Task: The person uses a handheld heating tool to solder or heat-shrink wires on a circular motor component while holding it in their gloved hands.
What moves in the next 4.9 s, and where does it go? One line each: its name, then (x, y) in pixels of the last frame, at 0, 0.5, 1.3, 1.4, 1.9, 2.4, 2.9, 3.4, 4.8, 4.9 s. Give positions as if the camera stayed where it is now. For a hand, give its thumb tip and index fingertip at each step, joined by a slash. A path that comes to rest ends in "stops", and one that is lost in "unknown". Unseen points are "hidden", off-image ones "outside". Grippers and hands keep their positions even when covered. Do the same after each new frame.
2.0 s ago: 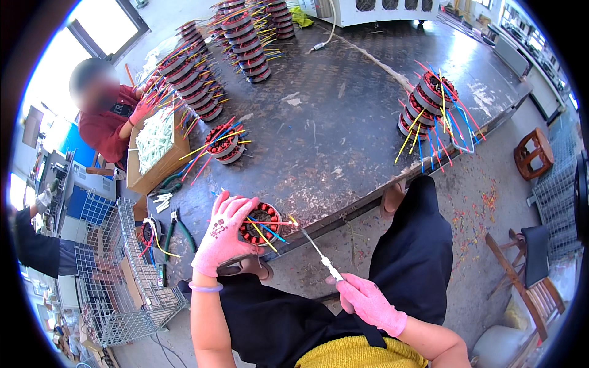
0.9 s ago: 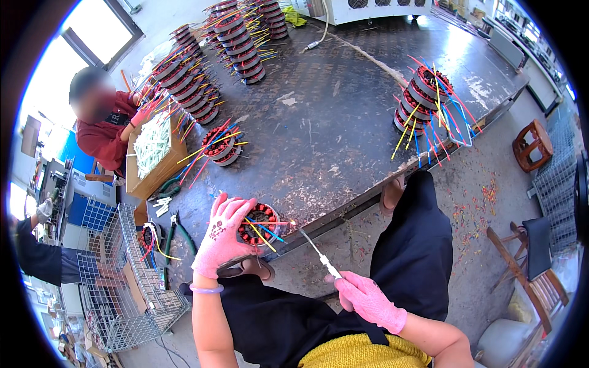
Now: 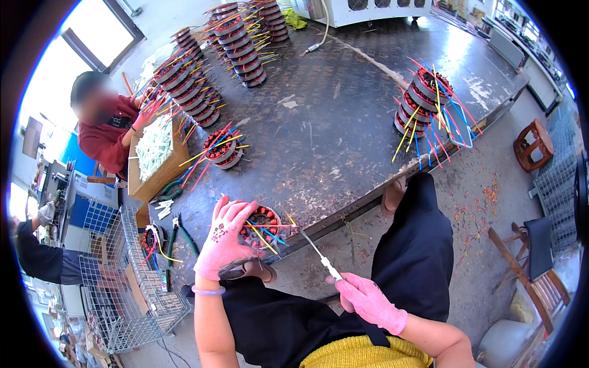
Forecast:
handheld gas torch with white handle: (327, 263) (348, 256) (368, 235) (365, 236) (363, 239) (364, 244) (413, 231) (458, 223) (349, 252) (349, 253)
red-wound motor stator with colored wires: (260, 227) (253, 223) (217, 141) stops
red-wound motor stator with colored wires: (433, 86) (433, 86) (433, 86) (433, 86) (433, 86) (433, 86) (433, 86) (428, 85) (253, 218) (254, 217)
left hand: (261, 253)/(257, 204) (261, 245)/(245, 195) (230, 152)/(200, 129) (228, 156)/(198, 128) (230, 161)/(204, 124) (230, 161)/(203, 125) (259, 121)/(246, 83) (409, 99)/(417, 84) (277, 235)/(243, 199) (273, 237)/(246, 197)
right hand: (340, 283)/(328, 284) (360, 277)/(346, 274) (382, 255)/(383, 277) (381, 256)/(379, 275) (376, 263)/(359, 262) (378, 268)/(361, 265) (423, 264)/(403, 253) (464, 253)/(444, 245) (362, 275)/(349, 273) (362, 275)/(348, 274)

